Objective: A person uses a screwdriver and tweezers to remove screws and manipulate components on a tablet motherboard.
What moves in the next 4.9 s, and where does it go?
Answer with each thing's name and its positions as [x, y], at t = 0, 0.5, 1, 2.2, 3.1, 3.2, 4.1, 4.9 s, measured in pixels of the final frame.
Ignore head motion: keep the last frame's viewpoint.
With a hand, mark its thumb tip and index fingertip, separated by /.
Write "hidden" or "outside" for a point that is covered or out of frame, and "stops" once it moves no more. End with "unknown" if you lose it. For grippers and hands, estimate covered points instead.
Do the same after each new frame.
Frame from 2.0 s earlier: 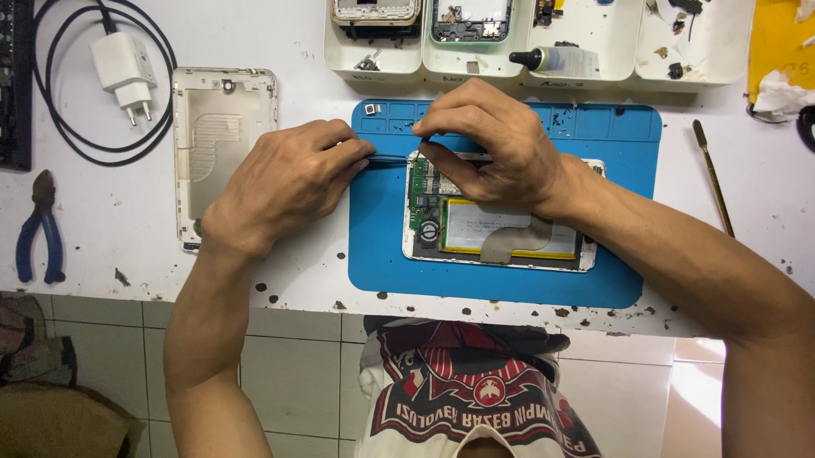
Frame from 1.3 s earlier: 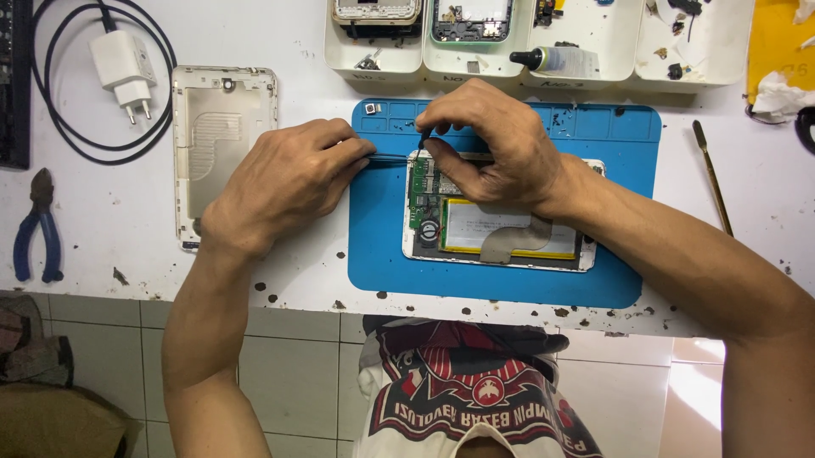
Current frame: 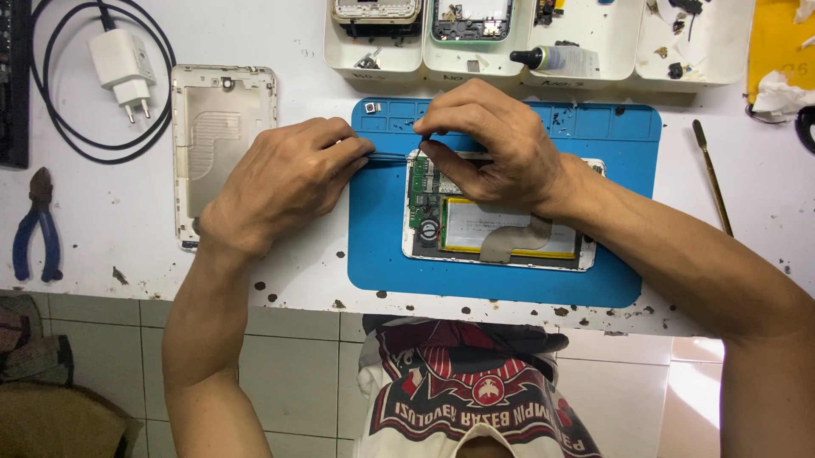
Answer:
black tweezers: [379, 155] [378, 155] [378, 156] [378, 156] [378, 154] [377, 154] [374, 143] [380, 105]
thin black screwdriver: [424, 137] [424, 139] [425, 137] [425, 138] [430, 131] [432, 127] [657, 94] [616, 130]
left hand: [361, 155]/[363, 142] [361, 156]/[364, 143] [362, 157]/[363, 142] [358, 156]/[365, 142] [360, 154]/[360, 143] [359, 156]/[360, 141] [353, 147]/[358, 130] [362, 102]/[362, 100]
right hand: [422, 138]/[419, 127] [419, 148]/[422, 127] [427, 139]/[419, 128] [422, 141]/[419, 130] [428, 135]/[423, 120] [431, 130]/[426, 115] [680, 79]/[702, 50] [615, 136]/[605, 128]

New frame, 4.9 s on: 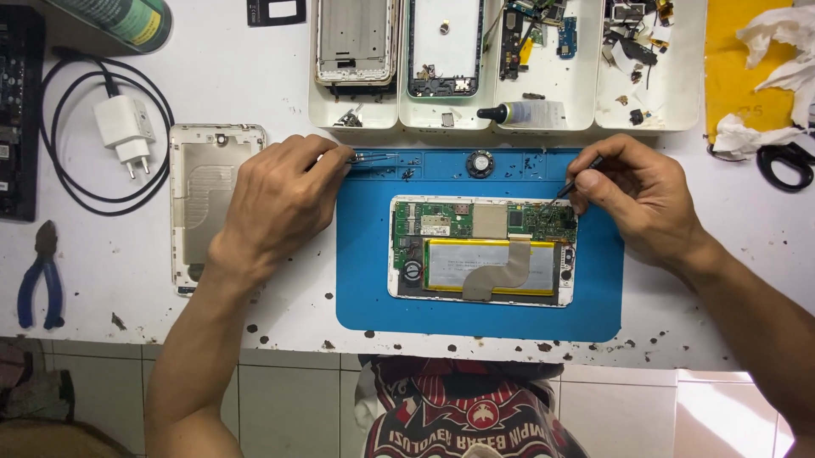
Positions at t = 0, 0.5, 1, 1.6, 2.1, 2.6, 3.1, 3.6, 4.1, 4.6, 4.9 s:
black tweezers: [362, 158] [364, 165] [366, 164] [372, 185] [371, 179] [361, 183] [356, 194] [364, 161] [368, 164] [353, 157] [348, 159]
left hand: [344, 156]/[344, 154] [348, 161]/[350, 159] [345, 156]/[349, 158] [356, 184]/[359, 173] [353, 178]/[358, 170] [342, 179]/[345, 172] [341, 193]/[339, 184] [346, 159]/[347, 155] [343, 163]/[354, 156] [327, 152]/[335, 151] [327, 156]/[327, 157]

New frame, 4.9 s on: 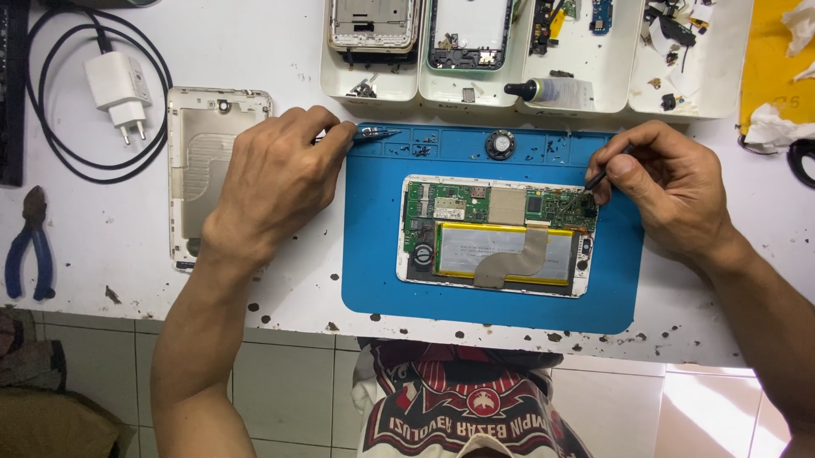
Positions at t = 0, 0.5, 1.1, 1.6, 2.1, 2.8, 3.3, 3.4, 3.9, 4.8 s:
black tweezers: [363, 134] [357, 137] [370, 174] [369, 182] stops
thin black screwdriver: [604, 172] [610, 170] [536, 176] [430, 170] [431, 170] [422, 177] [437, 190] stops
left hand: [340, 129]/[340, 130] [337, 134]/[333, 130] [351, 174]/[351, 164] [352, 183]/[350, 173] [354, 182]/[353, 172] [356, 184]/[355, 170] stops
right hand: [612, 164]/[603, 161] [621, 156]/[610, 154] [552, 173]/[542, 163] [407, 181]/[407, 169] [410, 177]/[410, 166] [405, 182]/[392, 159] [399, 186]/[406, 178] [397, 187]/[403, 178] [401, 187]/[402, 180] [400, 190]/[400, 171]

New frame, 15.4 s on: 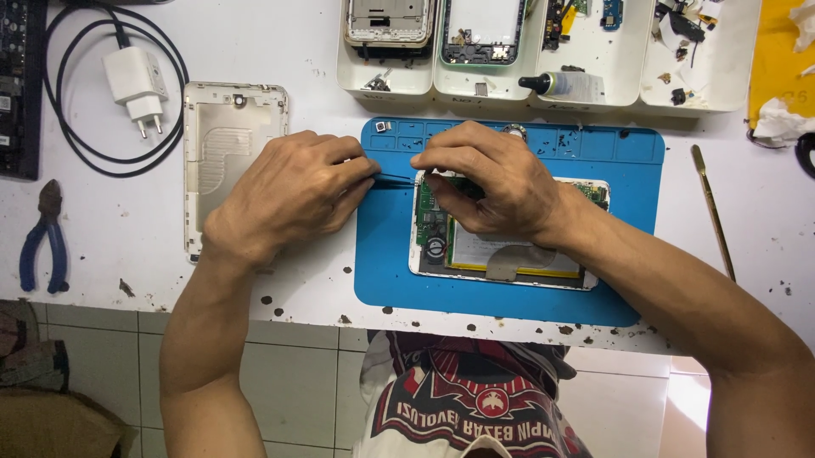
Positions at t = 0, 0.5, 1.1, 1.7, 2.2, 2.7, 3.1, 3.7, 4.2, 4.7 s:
black tweezers: [386, 177] [387, 180] [387, 180] [386, 179] [387, 179] [361, 164] [355, 152] [368, 167] [374, 173] [375, 175]
left hand: [372, 172]/[367, 181] [370, 174]/[367, 183] [372, 173]/[367, 183] [370, 172]/[366, 183] [370, 175]/[368, 183] [360, 166]/[363, 158] [356, 154]/[379, 135] [366, 181]/[370, 188] [376, 190]/[376, 196] [378, 200]/[375, 201]

